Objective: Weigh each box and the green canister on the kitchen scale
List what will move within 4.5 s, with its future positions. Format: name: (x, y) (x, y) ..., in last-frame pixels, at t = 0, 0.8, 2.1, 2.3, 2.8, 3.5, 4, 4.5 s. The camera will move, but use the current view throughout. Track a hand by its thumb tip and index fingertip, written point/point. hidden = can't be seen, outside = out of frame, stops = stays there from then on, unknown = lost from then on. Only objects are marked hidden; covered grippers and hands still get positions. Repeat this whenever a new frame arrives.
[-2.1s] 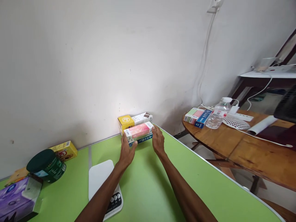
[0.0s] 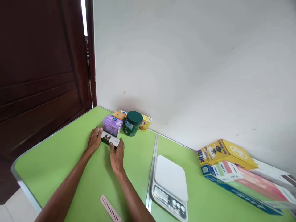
black and white R&O box: (109, 139) (172, 175) (177, 176) (178, 178) (267, 190) (267, 178) stops
purple tissue pack: (112, 125) (112, 125) (112, 125) (112, 125) (112, 125) (112, 125) (112, 125) (114, 132)
left hand: (101, 129)/(100, 127) (165, 170)/(153, 155) (159, 173)/(149, 156) (164, 179)/(154, 160) (256, 196)/(222, 162) (248, 202)/(221, 167) (108, 123)/(99, 118) (106, 128)/(108, 129)
right hand: (112, 142)/(121, 138) (202, 188)/(202, 179) (207, 207)/(199, 191) (204, 206)/(202, 191) outside (292, 221)/(295, 215) (131, 149)/(132, 140) (114, 143)/(120, 133)

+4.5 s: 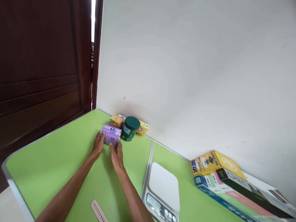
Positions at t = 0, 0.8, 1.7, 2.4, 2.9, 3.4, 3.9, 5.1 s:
purple tissue pack: (111, 135) (174, 183) (166, 177) (166, 177) (166, 177) (176, 179) outside outside
left hand: (103, 131)/(105, 132) (168, 186)/(162, 169) (140, 156)/(139, 153) (142, 157)/(140, 155) (151, 167)/(144, 151) (180, 187)/(170, 168) outside (131, 152)/(128, 143)
right hand: (110, 146)/(116, 137) (188, 203)/(181, 187) (205, 210)/(187, 192) (204, 208)/(186, 191) (196, 205)/(191, 189) (203, 198)/(195, 182) outside (165, 167)/(166, 158)

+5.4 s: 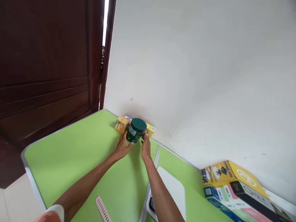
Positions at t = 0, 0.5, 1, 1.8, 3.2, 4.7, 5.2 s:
green canister: (136, 130) (135, 133) (173, 171) (176, 180) (189, 184) outside outside
left hand: (133, 143)/(128, 131) (138, 143)/(128, 129) (174, 188)/(162, 162) (153, 164)/(150, 157) (199, 207)/(188, 174) (154, 157)/(148, 139) (127, 131)/(118, 121)
right hand: (147, 136)/(144, 131) (146, 137)/(140, 133) (198, 192)/(181, 176) outside/(198, 202) (177, 193)/(209, 192) unknown

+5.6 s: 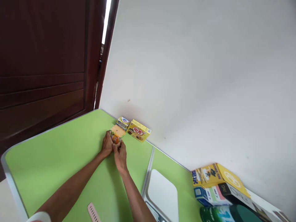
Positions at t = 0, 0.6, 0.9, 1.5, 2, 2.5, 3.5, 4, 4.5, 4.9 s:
orange tissue pack: (117, 134) (166, 177) (178, 191) (172, 188) (169, 185) (169, 185) outside hidden hidden hidden
left hand: (119, 141)/(113, 134) (163, 191)/(152, 165) (175, 210)/(163, 179) (163, 204)/(157, 174) (146, 165)/(142, 156) (147, 166)/(142, 156) outside outside/(187, 211) (132, 149)/(130, 138) (136, 130)/(132, 119)
right hand: (115, 144)/(118, 140) (167, 188)/(164, 183) (182, 204)/(175, 198) (184, 207)/(178, 194) (202, 217)/(186, 199) (198, 216)/(194, 203) outside unknown

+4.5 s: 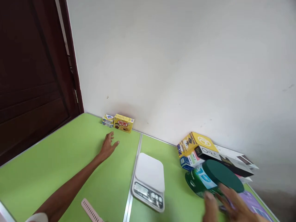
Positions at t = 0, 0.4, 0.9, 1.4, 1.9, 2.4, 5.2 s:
yellow snack box with red logo: (123, 123) (123, 123) (128, 122) (159, 171) (173, 183) stops
left hand: (118, 141)/(114, 132) (120, 123)/(114, 114) (126, 126)/(121, 116) (144, 177)/(142, 152) (132, 160)/(130, 150) (131, 159)/(129, 152) (120, 130)/(107, 120)
right hand: (190, 178)/(202, 169) (128, 126)/(135, 123) (133, 125)/(136, 124) (167, 173)/(170, 163) (192, 187)/(177, 174) unknown

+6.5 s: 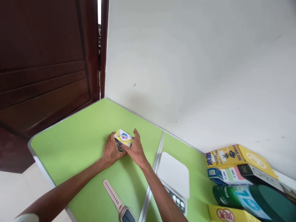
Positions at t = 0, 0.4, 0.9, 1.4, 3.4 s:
stack of white and yellow soap boxes: (123, 140) (122, 145) (125, 152) (185, 172) hidden
left hand: (126, 150)/(117, 132) (116, 153)/(122, 137) (118, 158)/(120, 146) (171, 177)/(170, 160) unknown
right hand: (121, 145)/(131, 131) (122, 157)/(128, 140) (126, 163)/(132, 152) (185, 184)/(187, 169) unknown

